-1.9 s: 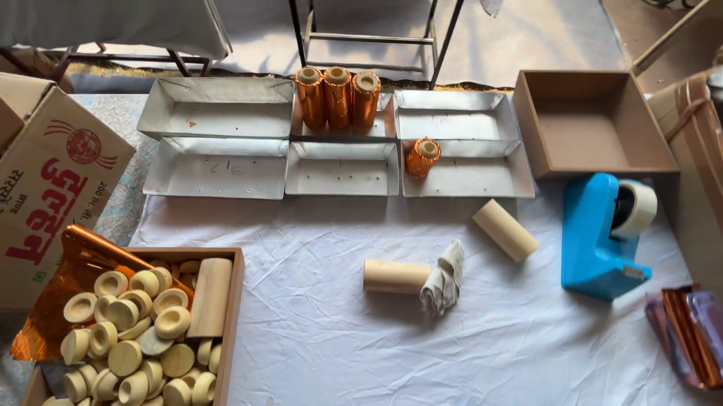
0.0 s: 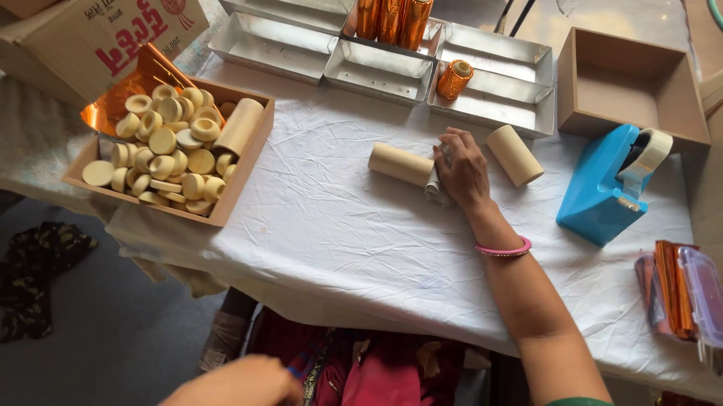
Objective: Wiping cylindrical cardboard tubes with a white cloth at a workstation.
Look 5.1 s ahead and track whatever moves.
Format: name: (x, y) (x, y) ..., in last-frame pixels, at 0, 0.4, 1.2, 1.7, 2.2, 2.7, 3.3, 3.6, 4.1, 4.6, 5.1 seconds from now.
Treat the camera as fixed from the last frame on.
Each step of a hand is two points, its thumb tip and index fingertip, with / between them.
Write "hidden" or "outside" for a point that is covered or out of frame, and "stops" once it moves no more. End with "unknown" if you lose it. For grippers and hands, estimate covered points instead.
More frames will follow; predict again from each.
beige cardboard tube: (401, 165) (426, 152) (464, 128) (462, 168) (472, 184) (454, 150) (472, 163) (439, 117) (453, 134) (434, 116) (450, 136)
white wiping cloth: (437, 184) (454, 163) (449, 137) (487, 149) (513, 177) (472, 139) (503, 127) (432, 122) (473, 109) (439, 115) (470, 113)
right hand: (438, 146)/(444, 137) (446, 137)/(445, 128) (438, 156)/(449, 123) (475, 144)/(491, 110) (538, 152)/(528, 150) (449, 164)/(469, 129) (496, 155)/(513, 133) (416, 174)/(424, 133) (468, 126)/(471, 108) (423, 165)/(435, 120) (434, 174)/(458, 118)

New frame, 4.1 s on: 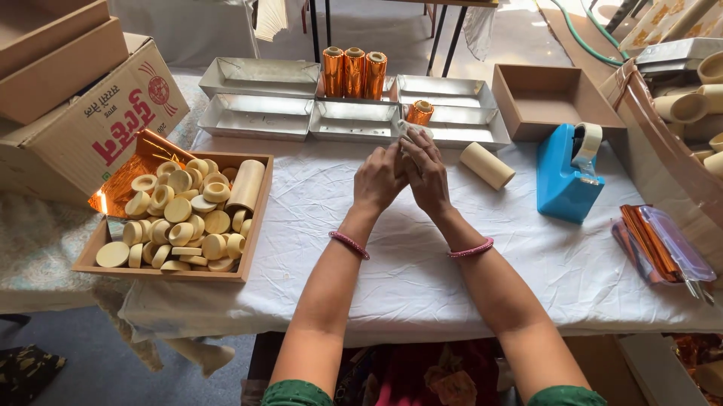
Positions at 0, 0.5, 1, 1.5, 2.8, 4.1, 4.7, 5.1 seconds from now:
beige cardboard tube: (400, 160) (380, 149) (398, 163) (391, 168) (411, 180) (362, 153) (392, 166) (381, 157)
white wiping cloth: (411, 135) (385, 146) (411, 138) (395, 155) (423, 153) (389, 170) (418, 170) (419, 180)
left hand: (417, 171)/(400, 142) (370, 147)/(387, 142) (380, 151)/(396, 143) (379, 149)/(392, 143) (421, 170)/(419, 152) (356, 136)/(338, 142) (394, 156)/(370, 139) (391, 153)/(361, 137)
right hand: (412, 150)/(409, 135) (383, 191)/(382, 150) (395, 196)/(402, 144) (387, 208)/(389, 161) (418, 167)/(420, 142) (395, 172)/(381, 151) (424, 168)/(417, 152) (411, 171)/(416, 157)

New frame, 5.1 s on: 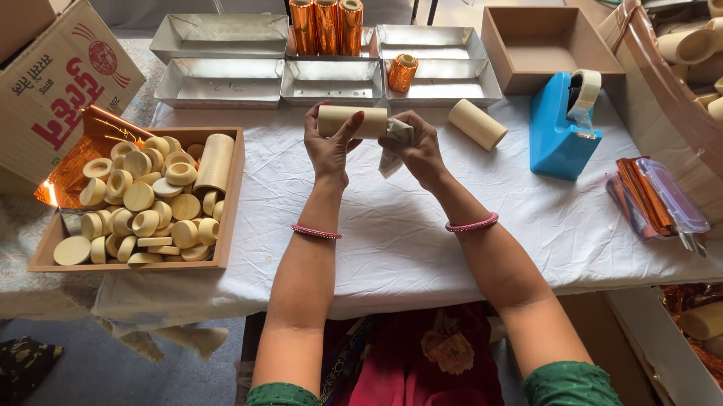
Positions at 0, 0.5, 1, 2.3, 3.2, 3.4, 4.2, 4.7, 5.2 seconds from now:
beige cardboard tube: (352, 122) (369, 139) (373, 143) (396, 135) (381, 132) (381, 136) (377, 132) (377, 128) (387, 144)
white wiping cloth: (394, 144) (385, 147) (401, 152) (407, 145) (387, 145) (386, 135) (384, 127) (368, 153) (393, 135)
left hand: (362, 117)/(330, 101) (373, 116)/(365, 118) (358, 110)/(359, 118) (385, 121)/(395, 113) (374, 118)/(386, 115) (368, 116)/(384, 112) (374, 118)/(386, 118) (361, 115)/(380, 107) (382, 120)/(388, 116)
right hand: (385, 136)/(390, 120) (369, 159)/(376, 115) (381, 161)/(374, 139) (397, 136)/(403, 91) (386, 149)/(396, 96) (377, 155)/(385, 100) (372, 165)/(377, 110) (361, 178)/(360, 126) (377, 163)/(379, 113)

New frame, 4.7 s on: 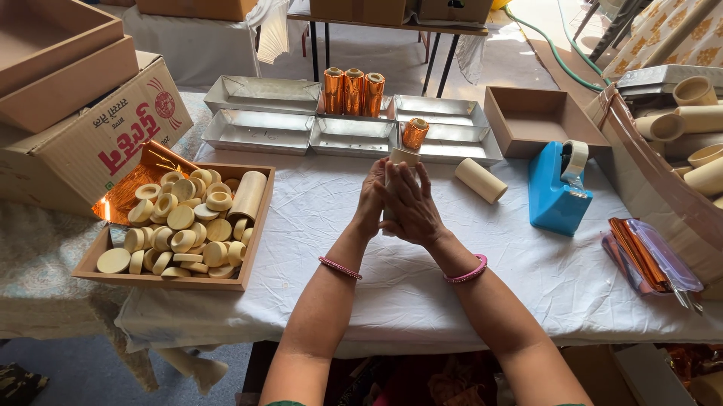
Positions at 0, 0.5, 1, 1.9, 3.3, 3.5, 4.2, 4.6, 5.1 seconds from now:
beige cardboard tube: (399, 177) (407, 192) (397, 186) (403, 184) (381, 180) stops
white wiping cloth: (391, 197) (414, 184) (400, 192) (426, 164) (395, 176) (394, 180) (401, 181) (389, 182) (393, 183)
left hand: (386, 165)/(401, 160) (403, 170)/(408, 168) (395, 168)/(406, 168) (411, 194)/(386, 165) (388, 183)/(384, 167) (386, 183)/(384, 168) (382, 183)/(381, 167) stops
right hand: (383, 219)/(386, 173) (398, 207)/(403, 164) (393, 206)/(404, 162) (418, 167)/(420, 157) (397, 188)/(390, 174) (399, 189)/(391, 178) (403, 188)/(398, 182) (396, 191)/(393, 184) (397, 191)/(394, 184)

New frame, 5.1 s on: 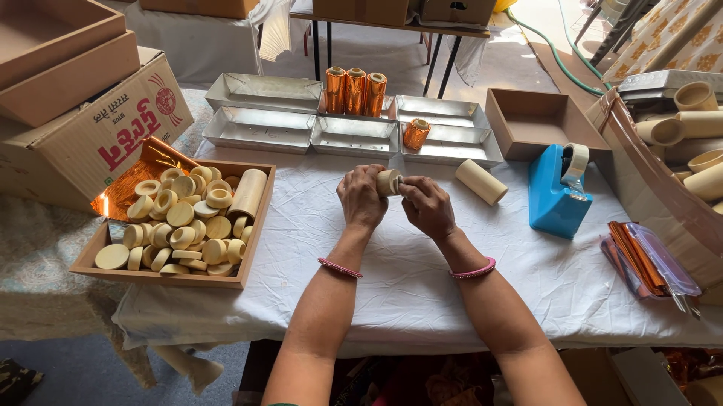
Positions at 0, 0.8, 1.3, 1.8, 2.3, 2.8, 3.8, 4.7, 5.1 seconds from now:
beige cardboard tube: (382, 183) (384, 185) (378, 182) (378, 182) (383, 185) (379, 180) (402, 191) (397, 192) (381, 176)
white wiping cloth: (398, 184) (399, 181) (389, 185) (394, 183) (398, 185) (412, 181) (411, 173) (402, 169) (378, 182)
left hand: (381, 187)/(384, 171) (382, 185)/(383, 171) (380, 185)/(378, 169) (379, 184)/(380, 169) (381, 187)/(382, 171) (395, 181)/(378, 163) (391, 171)/(403, 170) (384, 168)/(402, 168) (363, 166)/(382, 162)
right hand: (401, 192)/(399, 185) (400, 189)/(395, 181) (399, 192)/(392, 185) (403, 190)/(395, 184) (401, 189)/(394, 181) (411, 179)/(409, 163) (395, 215)/(406, 161) (389, 220)/(389, 171) (372, 241)/(365, 191)

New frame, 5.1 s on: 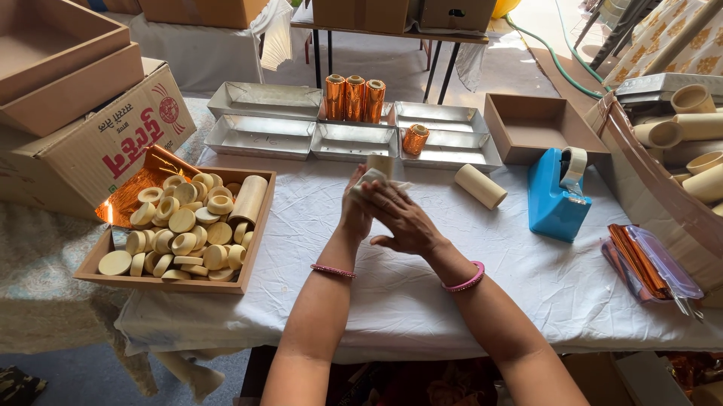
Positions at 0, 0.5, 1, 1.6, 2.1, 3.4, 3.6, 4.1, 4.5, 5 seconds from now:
beige cardboard tube: (378, 180) (375, 176) (379, 195) (394, 195) (383, 195) (387, 177) (401, 197) (397, 197) (381, 192) (397, 193)
white wiping cloth: (375, 186) (369, 186) (380, 177) (397, 171) (383, 178) (377, 180) (417, 158) (410, 157) (382, 178) (398, 170)
left hand: (360, 171)/(380, 166) (357, 168)/(384, 168) (364, 173)/(384, 168) (385, 177)/(397, 180) (373, 172)/(387, 174) (376, 173)/(390, 167) (401, 180)/(408, 175) (393, 175)/(405, 171) (358, 168)/(386, 170) (410, 207)/(399, 180)
right hand: (370, 244)/(362, 195) (371, 238)/(369, 188) (375, 231)/(378, 180) (390, 222)/(395, 172) (378, 228)/(379, 179) (373, 235)/(369, 186) (404, 208)/(413, 158) (396, 215)/(406, 163) (376, 225)/(373, 184) (411, 184)/(408, 169)

